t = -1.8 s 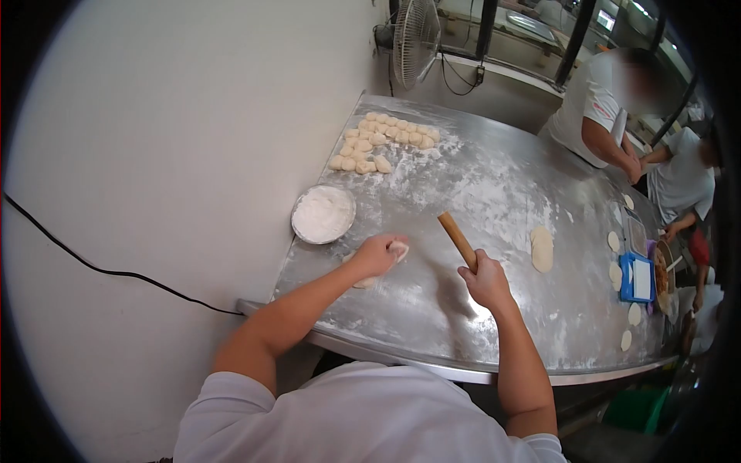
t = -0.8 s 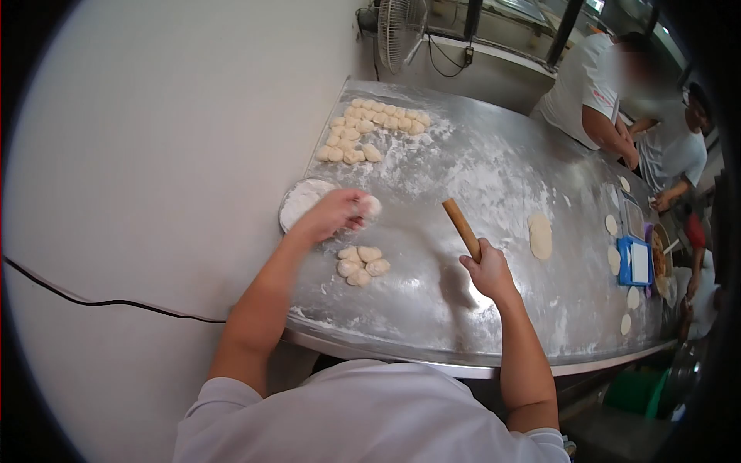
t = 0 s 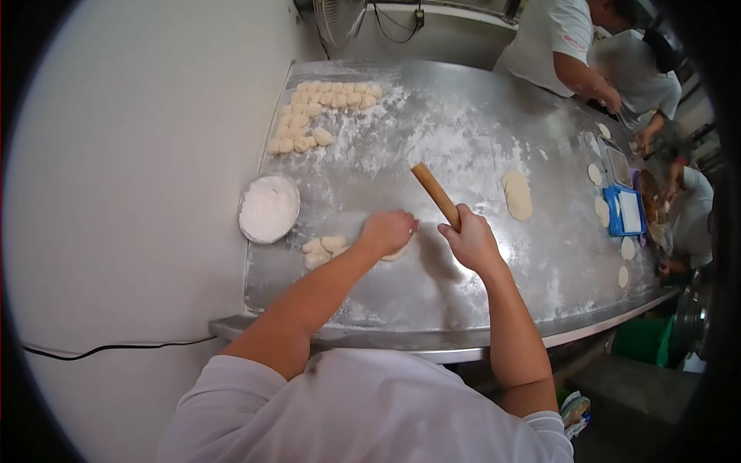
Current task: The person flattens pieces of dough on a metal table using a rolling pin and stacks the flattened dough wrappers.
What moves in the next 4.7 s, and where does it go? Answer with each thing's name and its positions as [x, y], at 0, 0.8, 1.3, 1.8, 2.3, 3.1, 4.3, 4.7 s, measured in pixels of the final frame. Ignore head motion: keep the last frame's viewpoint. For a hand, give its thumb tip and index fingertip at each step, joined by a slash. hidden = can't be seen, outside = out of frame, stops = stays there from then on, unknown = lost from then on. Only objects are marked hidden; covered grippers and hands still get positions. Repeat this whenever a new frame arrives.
wooden rolling pin: [443, 204] [425, 261] [423, 250] [415, 232] [412, 225] [427, 260] [427, 269] [411, 234]
left hand: [416, 223]/[405, 225] [404, 251]/[396, 251] [400, 238]/[392, 240] [395, 231]/[387, 235] [393, 229]/[383, 231] [389, 242]/[384, 239] [389, 239]/[386, 240] [383, 232]/[374, 230]
right hand: [442, 227]/[456, 224] [415, 268]/[418, 241] [413, 242]/[416, 218] [399, 204]/[408, 182] [395, 192]/[409, 168] [424, 258]/[427, 236] [428, 272]/[431, 245] [394, 213]/[409, 185]

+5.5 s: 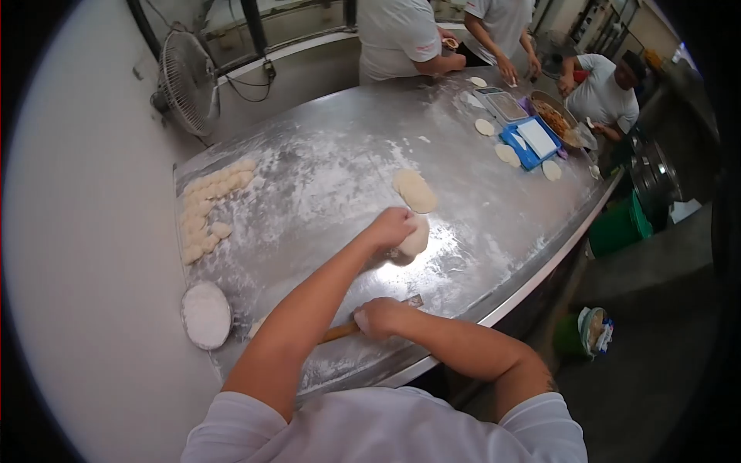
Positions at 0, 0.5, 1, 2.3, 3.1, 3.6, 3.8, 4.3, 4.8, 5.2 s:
wooden rolling pin: [368, 321] [365, 281] [354, 281] [337, 258] [348, 300] [324, 281] [355, 298] [339, 292] [320, 281] [322, 288]
piece of pale dough: [412, 236] [430, 200] stops
piece of pale dough: hidden hidden [284, 321] [308, 294] [318, 311] [316, 309] [316, 309] [315, 307] [306, 304] [306, 307]
left hand: [415, 227]/[413, 220] [300, 262]/[291, 259] [295, 336]/[285, 313] [317, 272]/[307, 277] [320, 313]/[312, 310] [305, 296]/[301, 299] [314, 308]/[314, 313] [306, 294]/[303, 299] [297, 294]/[293, 298] [300, 305]/[292, 305]
right hand: [366, 331]/[369, 325] [373, 288]/[383, 283] [363, 288]/[374, 282] [348, 267]/[360, 264] [338, 311]/[332, 283] [295, 274]/[291, 248] [356, 304]/[345, 283] [325, 293]/[320, 270] [289, 267]/[289, 241] [294, 278]/[291, 252]

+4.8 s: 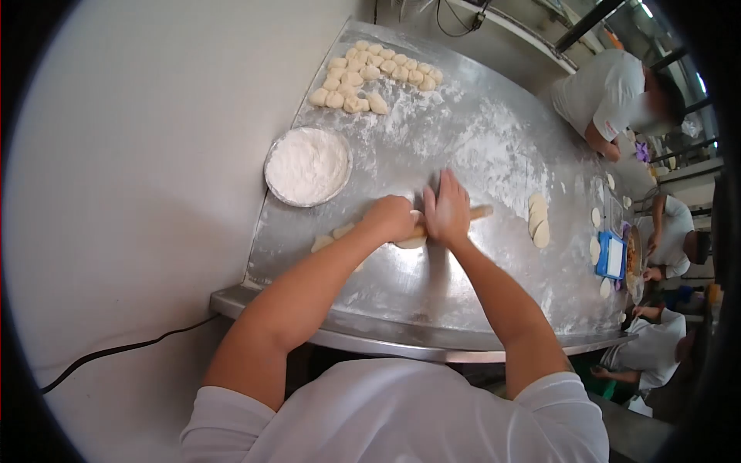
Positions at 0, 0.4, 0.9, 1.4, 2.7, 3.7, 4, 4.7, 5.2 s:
wooden rolling pin: [442, 223] [440, 231] [442, 243] [440, 254] [450, 299] [451, 266] [442, 256] [470, 233] [481, 224]
piece of pale dough: [410, 231] [408, 234] [407, 234] [402, 225] [545, 242] stops
piece of pale dough: hidden hidden hidden hidden hidden [382, 231] [390, 239] [375, 154] [400, 182]
left hand: [418, 218]/[404, 218] [410, 230]/[398, 223] [404, 229]/[392, 225] [401, 224]/[392, 226] [542, 235]/[534, 230] [384, 227]/[377, 213] [395, 248]/[392, 226] [383, 158]/[379, 147] [435, 214]/[429, 194]
right hand: [427, 190]/[442, 169] [425, 203]/[437, 179] [431, 229]/[440, 205] [436, 256]/[442, 231] [450, 309]/[446, 301] [466, 278]/[470, 273] [456, 272]/[457, 266] [478, 254]/[480, 249] [490, 249]/[492, 244]

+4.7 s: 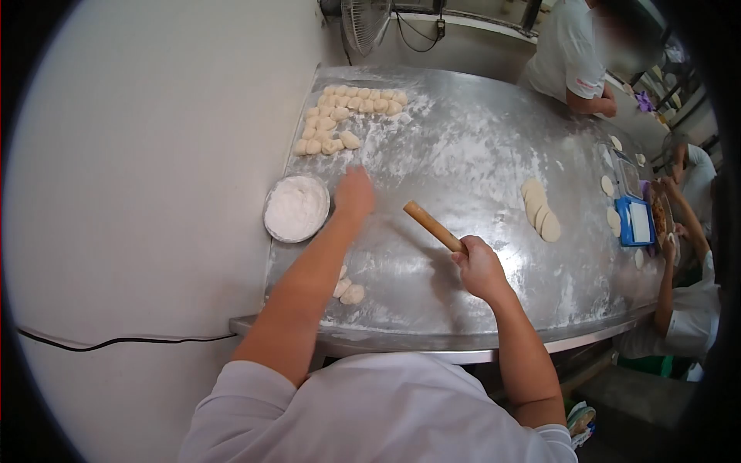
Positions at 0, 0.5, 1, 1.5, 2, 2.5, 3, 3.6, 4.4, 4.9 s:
wooden rolling pin: [446, 236] [452, 225] [480, 219] [449, 271] [429, 229] [430, 238] [435, 252] [425, 245] [415, 247] [406, 232]
piece of pale dough: [357, 185] [383, 206] [410, 227] [410, 259] [409, 247] [409, 252] [407, 252] [400, 253] [393, 250] [389, 245]
left hand: [365, 186]/[360, 177] [415, 226]/[408, 209] [430, 202]/[418, 191] [417, 262]/[413, 253] [411, 235]/[399, 239] [404, 242]/[390, 242] [397, 245]/[388, 247] [392, 244]/[380, 243] [392, 237]/[385, 238] [376, 234]/[370, 232]
right hand: [457, 254]/[461, 249] [465, 247]/[470, 241] [489, 245]/[494, 240] [453, 277]/[454, 255] [406, 196]/[422, 170] [409, 210]/[425, 182] [424, 239]/[431, 216] [410, 225]/[419, 202] [403, 225]/[414, 203] [382, 193]/[399, 171]

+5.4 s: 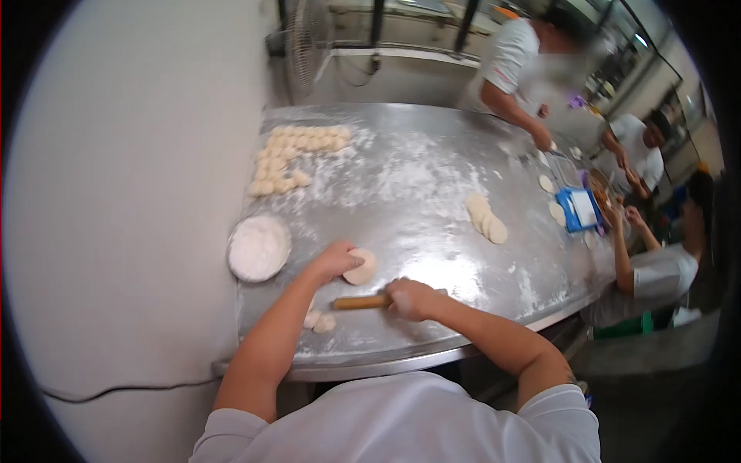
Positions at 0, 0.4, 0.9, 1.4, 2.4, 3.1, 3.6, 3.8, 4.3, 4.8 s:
wooden rolling pin: [389, 300] [413, 308] [417, 275] [411, 263] [410, 247] [412, 274] [392, 252] [393, 259] [393, 248] [391, 253]
piece of pale dough: [359, 266] [481, 258] [508, 242] stops
piece of pale dough: hidden hidden hidden [342, 288] [349, 259] [357, 262] [360, 271] [364, 268] stops
left hand: [366, 264]/[361, 261] [494, 253]/[493, 246] [392, 247]/[386, 240] [346, 298]/[342, 277] [368, 238]/[351, 224] [358, 258]/[348, 249] [370, 262]/[360, 264] stops
right hand: [394, 309]/[392, 300] [411, 316]/[405, 312] [427, 284]/[429, 280] [424, 273]/[429, 271] [421, 259]/[427, 257] [419, 276]/[416, 268] [362, 236]/[372, 212] [372, 245]/[377, 223] [367, 225]/[376, 201] [367, 228]/[375, 205]

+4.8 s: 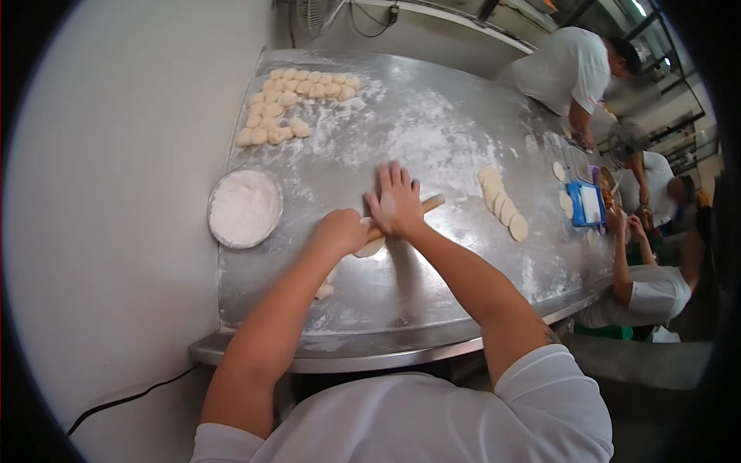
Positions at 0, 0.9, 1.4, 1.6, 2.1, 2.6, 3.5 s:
wooden rolling pin: [397, 223] [404, 257] [390, 242] [396, 249] [396, 257] [380, 240] [432, 288]
piece of pale dough: [367, 237] [361, 238] [358, 236] [352, 241] [344, 236] [341, 234] [529, 237]
left hand: [369, 228]/[354, 231] [358, 226]/[353, 229] [354, 219]/[347, 221] [353, 231]/[347, 235] [345, 222]/[337, 226] [340, 223]/[329, 224] [517, 222]/[509, 214]
right hand: [373, 192]/[384, 166] [401, 260]/[403, 236] [381, 229]/[388, 205] [390, 246]/[392, 220] [394, 261]/[400, 233] [371, 240]/[375, 214] [421, 299]/[414, 289]

